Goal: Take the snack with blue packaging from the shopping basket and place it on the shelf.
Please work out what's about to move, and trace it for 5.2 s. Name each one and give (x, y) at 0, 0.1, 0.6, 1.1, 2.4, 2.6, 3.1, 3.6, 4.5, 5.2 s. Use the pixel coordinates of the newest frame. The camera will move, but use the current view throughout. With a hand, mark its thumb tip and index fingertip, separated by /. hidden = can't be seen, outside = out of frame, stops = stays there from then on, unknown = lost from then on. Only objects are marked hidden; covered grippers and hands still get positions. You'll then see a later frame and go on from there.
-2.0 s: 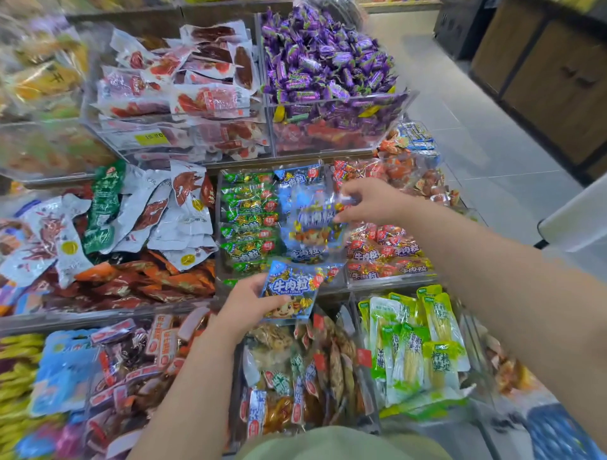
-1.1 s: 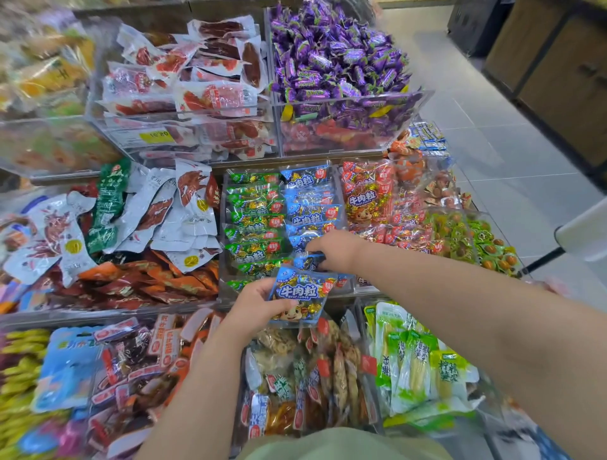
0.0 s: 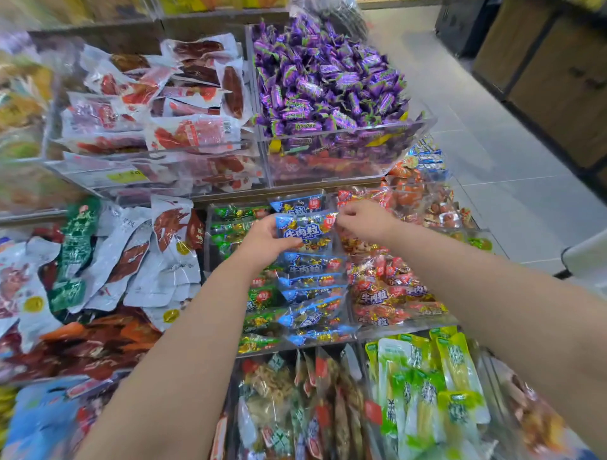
blue beef snack packet: (305, 229) (309, 238) (297, 229) (292, 226) (302, 228) stops
left hand: (300, 239)/(297, 224) (303, 249)/(302, 230) (304, 239)/(308, 239) (299, 249)/(304, 241) (310, 325)/(311, 305) (305, 289)/(305, 274) (304, 287)/(292, 285) (306, 331)/(302, 307) (309, 343)/(304, 298) (299, 321)/(290, 271)
right hand: (339, 220)/(337, 230) (341, 206)/(330, 204) (310, 238)/(302, 219) (306, 230)/(302, 210) (323, 309)/(320, 294) (339, 307)/(332, 290) (322, 305)/(308, 292) (310, 322)/(305, 303) (331, 347)/(314, 304) (330, 316)/(320, 266)

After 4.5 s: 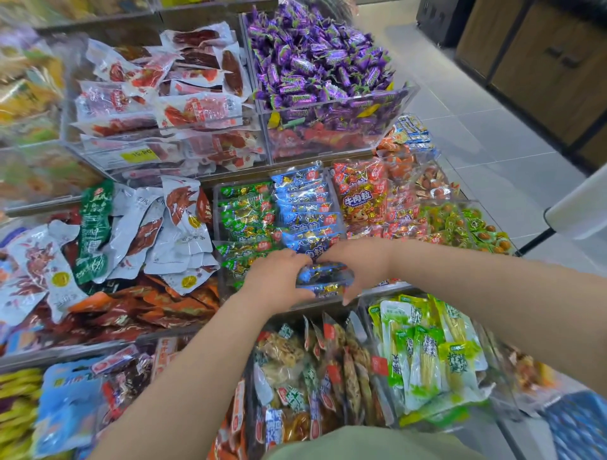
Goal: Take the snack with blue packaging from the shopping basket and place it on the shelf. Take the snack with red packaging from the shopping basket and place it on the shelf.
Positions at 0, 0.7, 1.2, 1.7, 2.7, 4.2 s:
left hand: (317, 296)/(309, 259) (307, 279)/(295, 237) (344, 266)/(343, 263) (565, 392)/(558, 402) outside outside
right hand: (337, 297)/(319, 264) (334, 274)/(322, 230) (380, 272)/(380, 266) (602, 435)/(597, 434) outside outside

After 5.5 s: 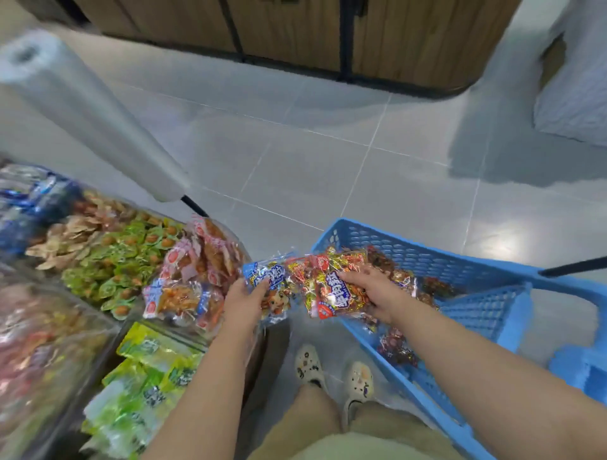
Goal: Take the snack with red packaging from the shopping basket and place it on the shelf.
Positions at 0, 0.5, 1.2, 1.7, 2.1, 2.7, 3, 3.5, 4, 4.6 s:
blue beef snack packet: (270, 285) outside outside outside outside outside outside outside outside hidden
red beef snack packet: (305, 273) (75, 378) outside outside outside outside outside outside outside outside
red beef snack packet: (340, 285) (106, 366) outside (14, 381) (22, 378) (18, 379) (12, 385) outside (2, 334) (29, 333)
left hand: (267, 277)/(251, 275) outside outside outside outside outside outside outside outside outside
right hand: (335, 279)/(335, 272) (51, 395)/(105, 346) outside outside/(8, 354) outside/(23, 338) outside/(21, 340) outside/(8, 347) outside outside outside/(11, 301)

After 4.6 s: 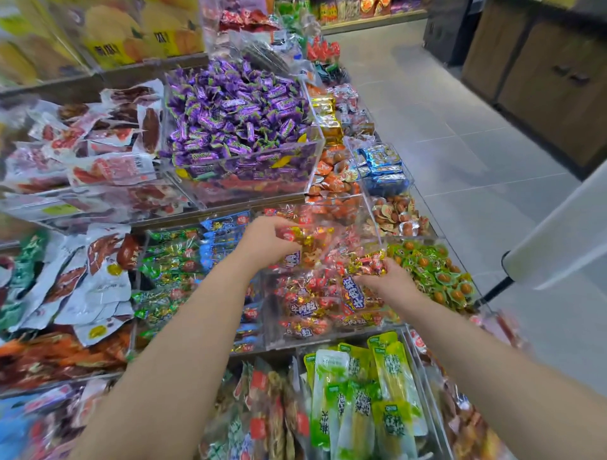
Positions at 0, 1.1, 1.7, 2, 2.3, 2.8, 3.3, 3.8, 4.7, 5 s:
red beef snack packet: (299, 247) (296, 261) (301, 262) (303, 246) (297, 251) hidden hidden hidden hidden hidden
red beef snack packet: (360, 283) (348, 285) (346, 282) (345, 283) (344, 282) (331, 268) (299, 271) (298, 259) (307, 275) (307, 275)
left hand: (300, 244)/(299, 226) (292, 258)/(286, 244) (300, 276)/(286, 249) (292, 251)/(289, 233) (278, 255)/(281, 242) (306, 241)/(294, 245) (285, 278)/(290, 258) (278, 257)/(283, 251) (309, 288)/(309, 239) (301, 287)/(315, 248)
right hand: (352, 274)/(375, 256) (341, 276)/(370, 256) (341, 275)/(369, 255) (338, 275)/(369, 255) (337, 273)/(368, 255) (337, 264)/(342, 260) (364, 271)/(369, 253) (385, 286)/(381, 260) stops

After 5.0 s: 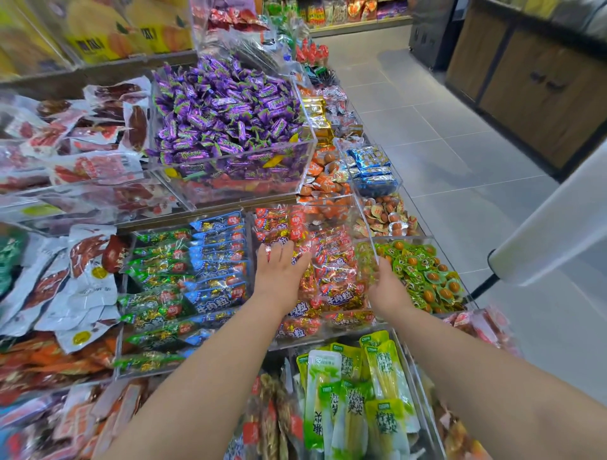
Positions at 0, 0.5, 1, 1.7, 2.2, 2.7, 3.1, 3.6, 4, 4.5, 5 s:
red beef snack packet: hidden hidden hidden outside outside outside outside outside outside outside (364, 349)
red beef snack packet: hidden hidden hidden outside outside outside outside outside outside outside (415, 383)
left hand: (293, 287)/(307, 248) (396, 361)/(394, 345) outside outside outside outside outside outside outside outside (395, 358)/(359, 315)
right hand: (375, 284)/(371, 259) (430, 365)/(426, 358) outside outside outside outside outside outside outside outside (403, 379)/(411, 324)

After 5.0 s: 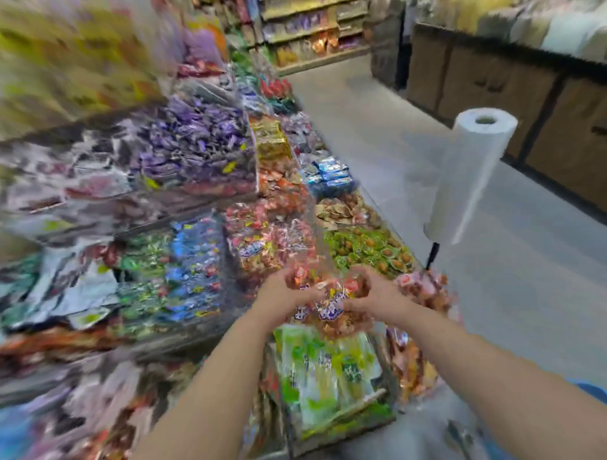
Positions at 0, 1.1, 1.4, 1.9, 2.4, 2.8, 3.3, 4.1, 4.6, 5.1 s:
red beef snack packet: (306, 290) (196, 246) (203, 245) (206, 244) (217, 238) (269, 238) (276, 237) (266, 251) stops
red beef snack packet: (339, 303) (263, 271) (264, 271) (261, 271) (265, 278) stops
left hand: (324, 288)/(302, 267) (195, 232)/(190, 237) (203, 230)/(199, 235) (204, 231)/(201, 237) (214, 222)/(209, 229) (256, 216)/(254, 230) (269, 245)/(264, 239) (287, 303)/(286, 303) (287, 302)/(286, 301) (283, 300)/(283, 302)
right hand: (335, 307)/(345, 272) (269, 287)/(279, 252) (266, 283)/(277, 257) (258, 270)/(271, 239) (256, 249)/(274, 227) (269, 232)/(279, 220) (279, 246)/(269, 203) (296, 204)/(287, 196) (291, 206)/(286, 194) (299, 227)/(296, 215)

